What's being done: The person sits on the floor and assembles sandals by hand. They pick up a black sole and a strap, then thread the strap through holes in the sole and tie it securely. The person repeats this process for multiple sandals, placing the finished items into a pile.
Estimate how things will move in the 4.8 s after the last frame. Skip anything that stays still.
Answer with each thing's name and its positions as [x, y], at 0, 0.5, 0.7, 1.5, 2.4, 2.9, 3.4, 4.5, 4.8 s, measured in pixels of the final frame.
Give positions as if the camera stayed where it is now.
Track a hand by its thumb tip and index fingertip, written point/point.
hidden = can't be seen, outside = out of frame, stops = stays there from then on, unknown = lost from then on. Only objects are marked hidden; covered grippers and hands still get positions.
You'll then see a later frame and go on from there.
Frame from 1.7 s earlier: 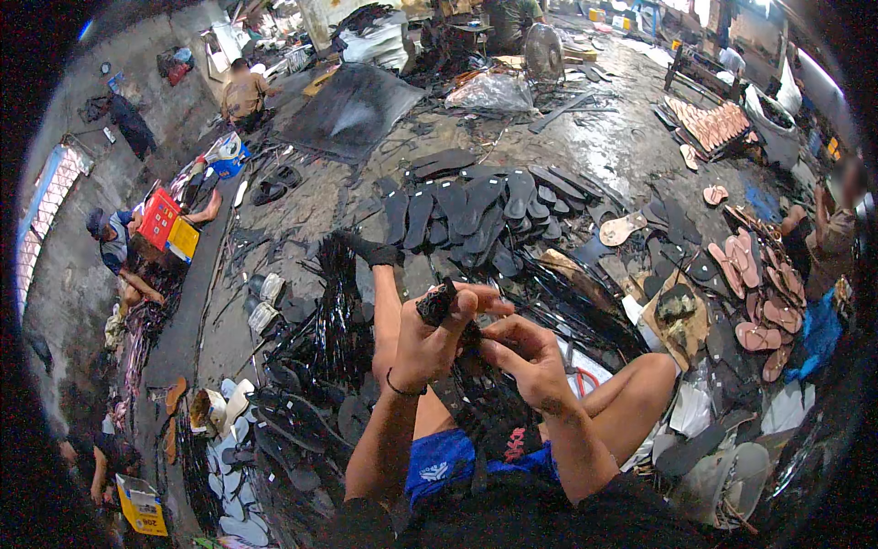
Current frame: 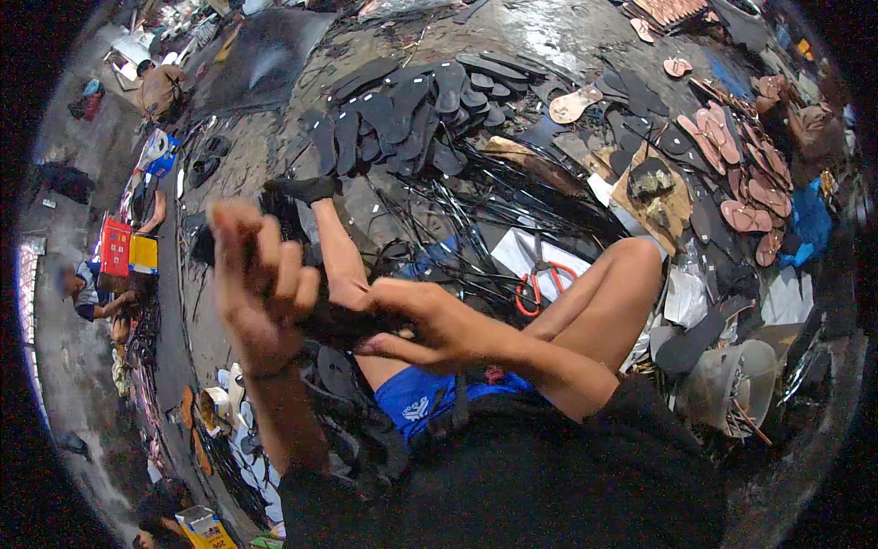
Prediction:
small bundle of glossy black straps: [322, 318] [300, 341] [257, 348] [392, 337] [396, 320] [404, 300] [408, 307] [393, 294] [403, 266]
left hand: [202, 218]/[243, 218] [104, 310]/[119, 297] [115, 354]/[141, 347] [228, 363]/[236, 345] [324, 271]/[341, 279] [396, 274]/[390, 263] [398, 274]/[395, 275] [404, 334]/[402, 327] [419, 293]/[422, 297]
right hand: [372, 350]/[358, 312] [474, 353]/[467, 328] [439, 366]/[430, 332] [491, 225]/[491, 262] [438, 345]/[432, 316] [412, 357]/[415, 268] [411, 361]/[399, 324] [451, 275]/[454, 236] [544, 282]/[560, 272]

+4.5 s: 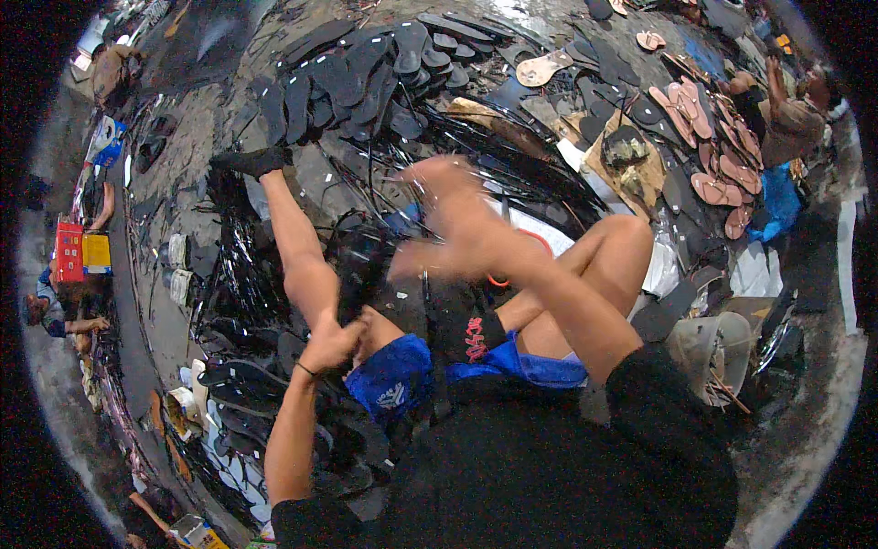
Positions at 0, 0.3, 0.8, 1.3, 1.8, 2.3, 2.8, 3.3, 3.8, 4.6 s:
small bundle of glossy black straps: [357, 274] [362, 243] [336, 236] [381, 253] [392, 291] [402, 313] [403, 320] [410, 331] [391, 342] [285, 329]
orange-handled scissors: [519, 250] [507, 246] [549, 197] [447, 309] [461, 319] [489, 334] [499, 344] [510, 342] [483, 348] [523, 209]
left hand: [371, 318]/[368, 310] [386, 272]/[389, 276] [354, 246]/[379, 240] [390, 288]/[383, 271] [385, 327]/[383, 291] [375, 343]/[387, 314] [356, 357]/[374, 339] [349, 354]/[382, 340] [337, 349]/[360, 336] [328, 347]/[325, 345]
right hand: [422, 252]/[425, 208] [515, 253]/[530, 243] [528, 193]/[545, 210] [450, 281]/[427, 327] [463, 284]/[466, 352] [476, 303]/[476, 369] [469, 304]/[457, 375] [463, 299]/[467, 356] [462, 307]/[453, 359] [397, 259]/[392, 251]

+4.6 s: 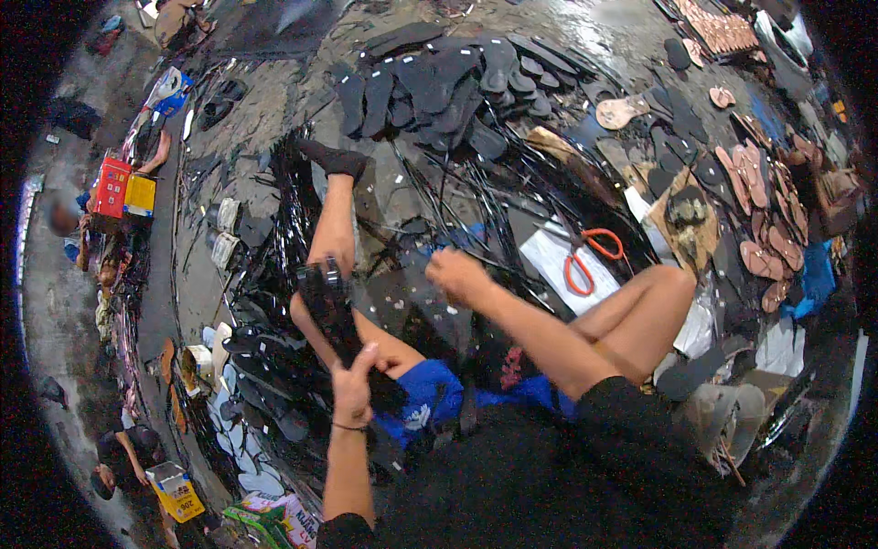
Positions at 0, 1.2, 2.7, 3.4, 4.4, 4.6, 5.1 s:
small bundle of glossy black straps: [336, 323] [427, 269] hidden [437, 263] stops
stack of black soles: hidden hidden [423, 45] [442, 34] [308, 125] [313, 115] [304, 133]
stack of black soles: hidden hidden hidden hidden hidden [338, 108] [364, 108]
left hand: [372, 347]/[369, 344] [455, 312]/[409, 281] [403, 66]/[405, 46] [315, 28]/[305, 22] [320, 143]/[334, 139] [331, 132]/[338, 132] [312, 151]/[324, 145]
right hand: [450, 273]/[448, 265] [512, 194]/[507, 172] [558, 83]/[581, 68] [465, 49]/[461, 32] [362, 80]/[379, 74] [346, 125]/[357, 103] [364, 121]/[375, 103]

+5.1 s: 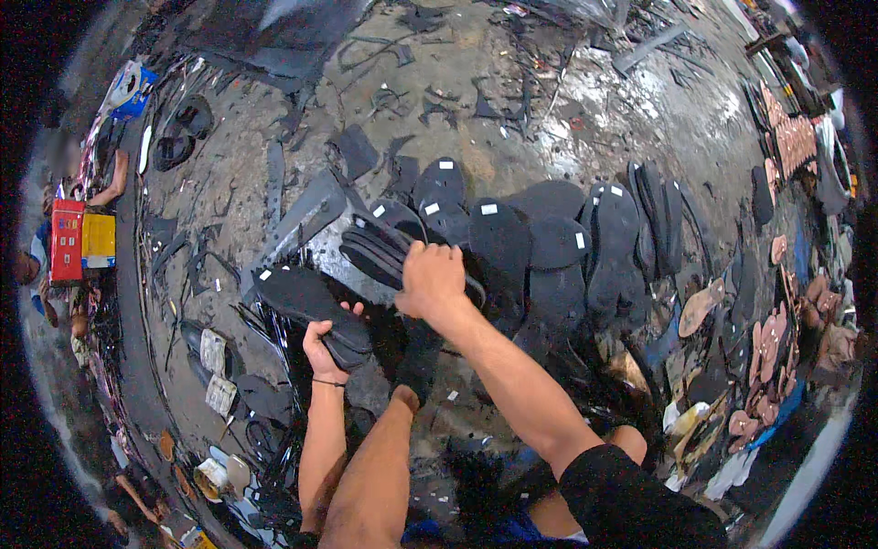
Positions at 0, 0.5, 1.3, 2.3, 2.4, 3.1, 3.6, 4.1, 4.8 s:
stack of black soles: [313, 313] [337, 312] [553, 432] [557, 450] stops
stack of black soles: hidden hidden [588, 408] [599, 435] stops
stack of black soles: [405, 264] [463, 239] hidden hidden hidden hidden hidden hidden hidden
single black strap: hidden hidden hidden [512, 440] [521, 442] [527, 538] outside outside outside
left hand: [325, 323]/[339, 304] [348, 339]/[369, 303] [573, 452]/[531, 421] outside outside/[434, 547] [515, 536]/[503, 519] outside/[497, 545] outside/[471, 543] outside
right hand: [406, 293]/[423, 254] [462, 276]/[525, 237] [591, 431]/[614, 407] [512, 454]/[525, 440] [521, 454]/[528, 444] [543, 540]/[540, 532] outside outside outside

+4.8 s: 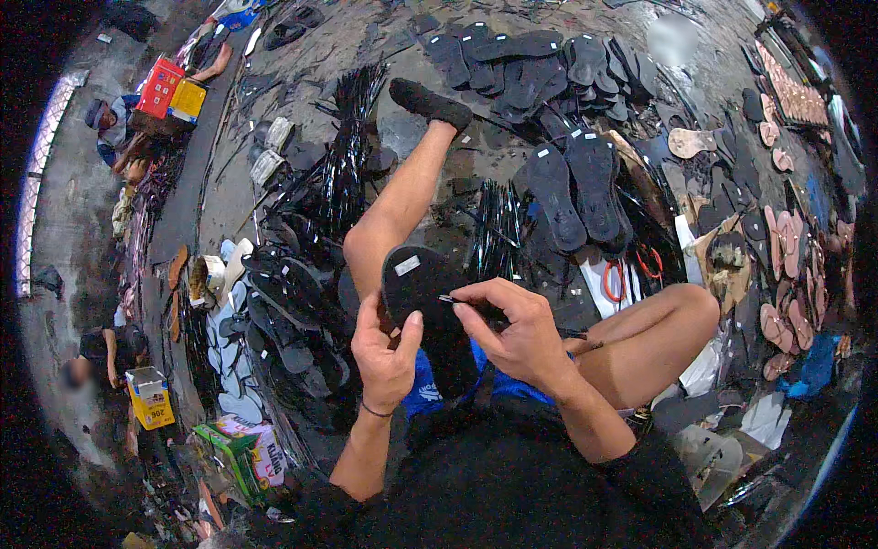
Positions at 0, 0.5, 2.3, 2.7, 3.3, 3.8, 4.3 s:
black sole with white sticker: [428, 313] [462, 323] [443, 245] [453, 233] [484, 275] [443, 334] [448, 343]
single black strap: [510, 316] [541, 320] [534, 203] [538, 240] [586, 274] [472, 332] [479, 337]
left hand: [417, 319]/[396, 287] [456, 334]/[451, 308] [463, 306]/[460, 283] [477, 303]/[470, 280] [454, 331]/[447, 312] [456, 348]/[449, 330] [457, 355]/[458, 314]
right hand: [464, 312]/[463, 297] [481, 319]/[489, 311] [494, 315]/[498, 308] [500, 291]/[510, 287] [539, 269]/[542, 254] [479, 340]/[480, 330] [475, 347]/[480, 338]

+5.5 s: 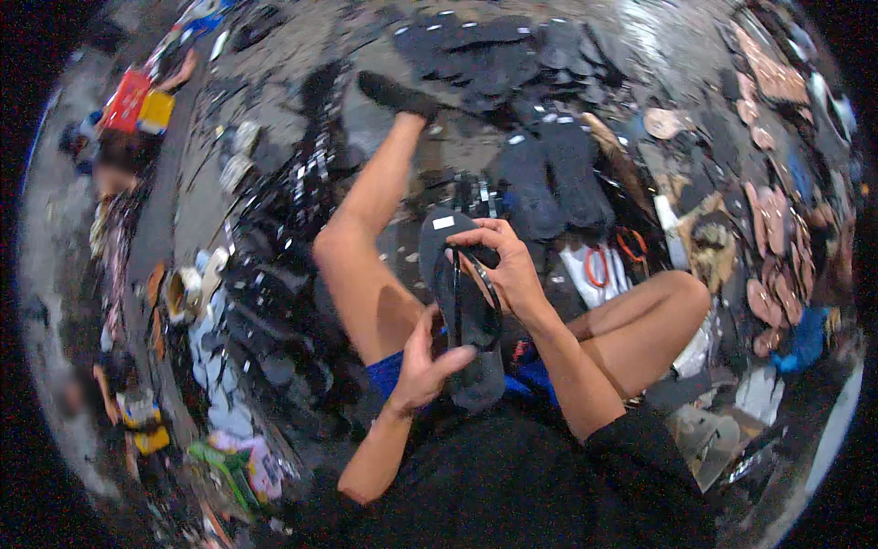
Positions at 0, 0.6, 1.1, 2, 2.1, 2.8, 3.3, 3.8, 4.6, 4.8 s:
large bundle of glossy black straps: [313, 144] [313, 144] [309, 131] [110, 372] [136, 386] hidden hidden hidden hidden hidden
black sole with white sticker: [461, 305] [347, 305] [331, 242] [315, 155] stops
single black strap: [466, 281] [331, 303] hidden hidden hidden hidden hidden hidden hidden hidden
black sole with white sticker: hidden hidden hidden hidden hidden [358, 348] [389, 359] stops
single black strap: hidden hidden hidden hidden hidden hidden [489, 263] [466, 272] [452, 253] [445, 248]
left hand: [456, 339]/[457, 309] [367, 342]/[323, 329] [332, 160]/[294, 148] [116, 403]/[85, 381] [155, 434]/[123, 419] [361, 333]/[327, 304] [416, 285]/[385, 251] [436, 243]/[421, 211] [445, 234]/[437, 208] [435, 255]/[423, 223]
right hand: [463, 255]/[467, 228] [405, 318]/[398, 307] [518, 198]/[523, 173] [553, 204]/[564, 163] [557, 200]/[566, 161] [470, 243]/[483, 226] [489, 250]/[489, 247] [484, 282]/[477, 271] [460, 266]/[456, 248] [454, 268]/[453, 244]

